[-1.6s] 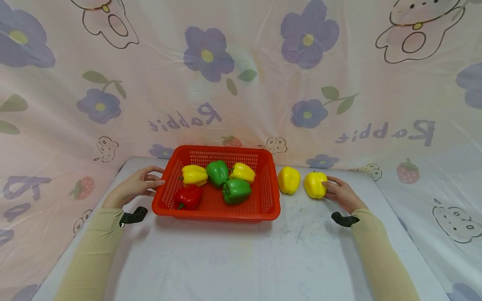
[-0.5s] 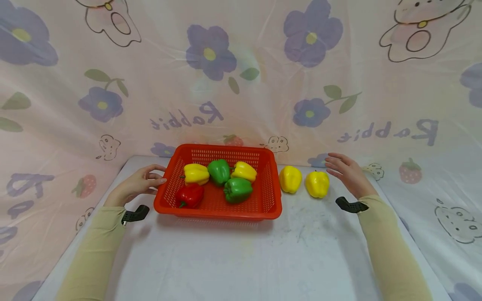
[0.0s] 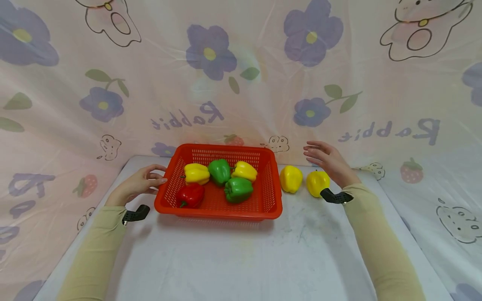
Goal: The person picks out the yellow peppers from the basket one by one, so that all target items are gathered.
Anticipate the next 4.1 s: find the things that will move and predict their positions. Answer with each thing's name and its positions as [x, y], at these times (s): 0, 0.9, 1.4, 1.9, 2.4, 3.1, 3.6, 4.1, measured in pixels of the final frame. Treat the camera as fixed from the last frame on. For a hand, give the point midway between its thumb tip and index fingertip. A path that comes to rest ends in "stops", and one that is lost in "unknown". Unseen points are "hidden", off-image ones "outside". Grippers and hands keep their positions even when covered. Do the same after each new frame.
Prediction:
right hand: [311, 146] [276, 149] [261, 153] [250, 157] [246, 159] [245, 162] [244, 164] [243, 165]

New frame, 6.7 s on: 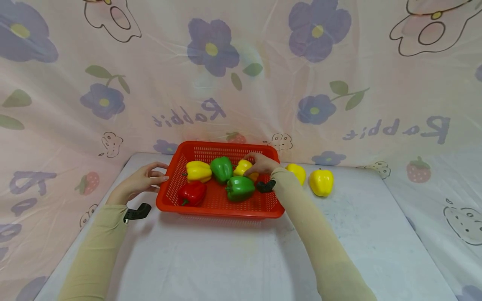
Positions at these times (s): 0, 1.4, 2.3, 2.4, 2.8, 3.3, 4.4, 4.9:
yellow bell pepper: [245, 169] [254, 153] [284, 155] [288, 155] [298, 157] [309, 176] [303, 206] [302, 207]
right hand: [245, 168] [259, 147] [294, 147] [298, 147] [310, 150] [322, 169] [315, 200] [314, 200]

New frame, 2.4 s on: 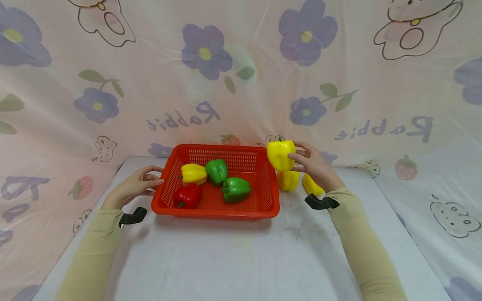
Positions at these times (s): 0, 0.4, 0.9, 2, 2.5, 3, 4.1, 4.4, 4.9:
yellow bell pepper: [281, 156] [291, 157] [302, 176] [297, 206] stops
right hand: [291, 148] [302, 151] [314, 168] [309, 199] [307, 199] [308, 203] [308, 200] [314, 195] [311, 183]

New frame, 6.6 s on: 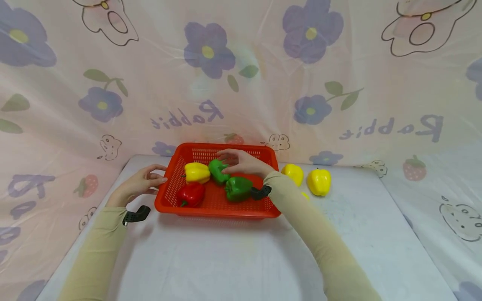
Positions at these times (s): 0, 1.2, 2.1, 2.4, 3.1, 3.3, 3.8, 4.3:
right hand: [221, 163] [197, 165] [188, 171] [187, 172] [194, 171] [196, 172] [195, 177] [195, 179]

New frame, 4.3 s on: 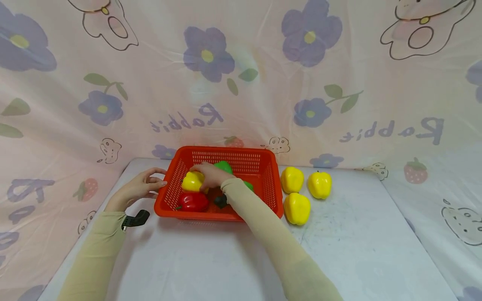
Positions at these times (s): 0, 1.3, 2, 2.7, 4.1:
yellow bell pepper: [193, 181] [204, 176] [223, 169] [255, 167] [301, 179]
right hand: [195, 182] [203, 173] [224, 165] [258, 163] [308, 176]

